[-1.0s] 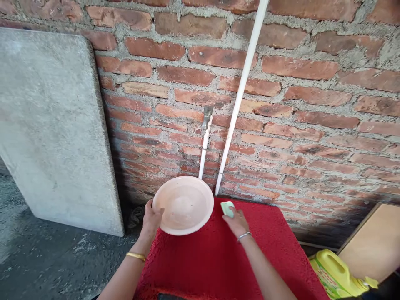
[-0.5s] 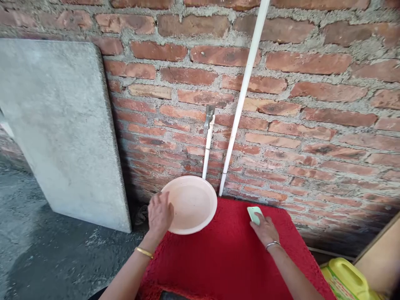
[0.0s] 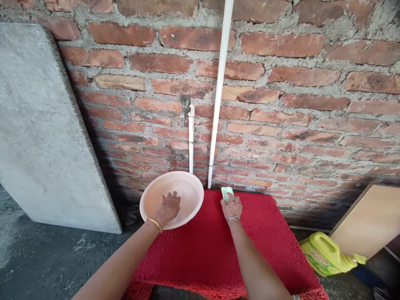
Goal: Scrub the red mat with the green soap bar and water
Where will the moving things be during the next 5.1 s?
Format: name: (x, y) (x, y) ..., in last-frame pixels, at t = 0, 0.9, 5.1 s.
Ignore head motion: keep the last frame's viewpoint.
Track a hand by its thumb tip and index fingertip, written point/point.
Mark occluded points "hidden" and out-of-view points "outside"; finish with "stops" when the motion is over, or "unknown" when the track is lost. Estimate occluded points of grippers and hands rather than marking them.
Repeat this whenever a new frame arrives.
green soap bar: (227, 194) (226, 195) (278, 235)
right hand: (224, 199)/(227, 193) (223, 201)/(226, 194) (278, 248)/(275, 241)

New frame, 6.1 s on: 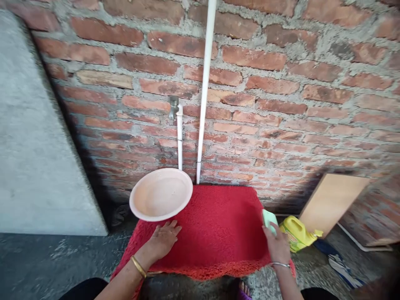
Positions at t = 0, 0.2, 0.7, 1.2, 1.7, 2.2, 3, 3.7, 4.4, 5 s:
green soap bar: (270, 221) (187, 239) (248, 235) (272, 246) (189, 222) (201, 210) (203, 195) (195, 187) (248, 190) (228, 196)
left hand: (171, 239)/(180, 228) (171, 232)/(173, 235) (164, 233)/(170, 227) (167, 232)/(172, 227) unknown
right hand: (254, 226)/(253, 223) (186, 256)/(187, 239) (238, 241)/(243, 235) (262, 252)/(262, 247) (192, 235)/(191, 222) (198, 217)/(202, 211) (203, 202)/(206, 198) (195, 195)/(197, 190) (246, 194)/(248, 192) (230, 206)/(230, 198)

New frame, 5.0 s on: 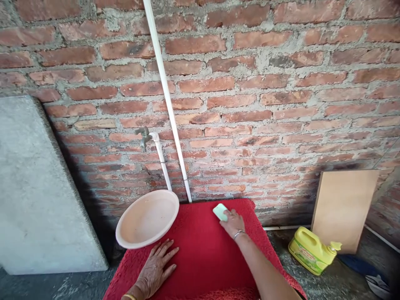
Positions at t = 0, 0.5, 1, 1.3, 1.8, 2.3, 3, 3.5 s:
green soap bar: (221, 212) (256, 208) (186, 212) (186, 210) (238, 210) (260, 208) (226, 205) (270, 216)
right hand: (223, 223)/(224, 214) (252, 211)/(258, 210) (178, 223)/(185, 218) (178, 222)/(184, 215) (235, 217)/(238, 210) (251, 211)/(258, 207) (225, 213)/(228, 204) (259, 215)/(264, 215)

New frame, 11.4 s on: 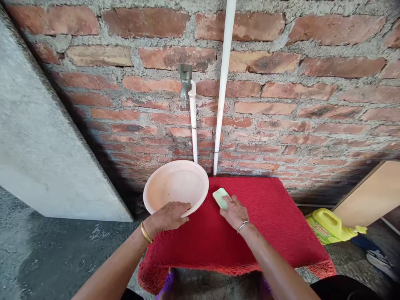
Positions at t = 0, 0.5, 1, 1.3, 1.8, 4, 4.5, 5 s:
green soap bar: (221, 198) (286, 203) (273, 202) (273, 203) (212, 195) (279, 204) (339, 238) (275, 199)
left hand: (188, 218)/(192, 209) (186, 213)/(188, 208) (185, 213)/(186, 209) (186, 212)/(186, 211) (197, 212)/(194, 207) unknown
right hand: (223, 209)/(223, 199) (280, 205)/(288, 202) (269, 208)/(274, 202) (273, 208)/(275, 203) (207, 202)/(210, 195) (273, 218)/(278, 204) (330, 251)/(334, 237) (271, 206)/(271, 198)

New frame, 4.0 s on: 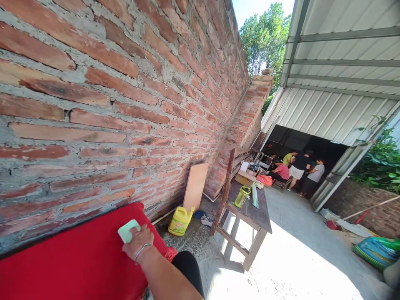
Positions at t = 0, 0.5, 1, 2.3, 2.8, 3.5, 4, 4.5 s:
green soap bar: (129, 232) (166, 230) (119, 230) outside (134, 213) outside (111, 238) (106, 257)
right hand: (121, 254)/(130, 232) (160, 247)/(165, 231) (111, 245)/(116, 233) outside (130, 219)/(133, 217) outside (107, 249)/(115, 238) (101, 270)/(106, 257)

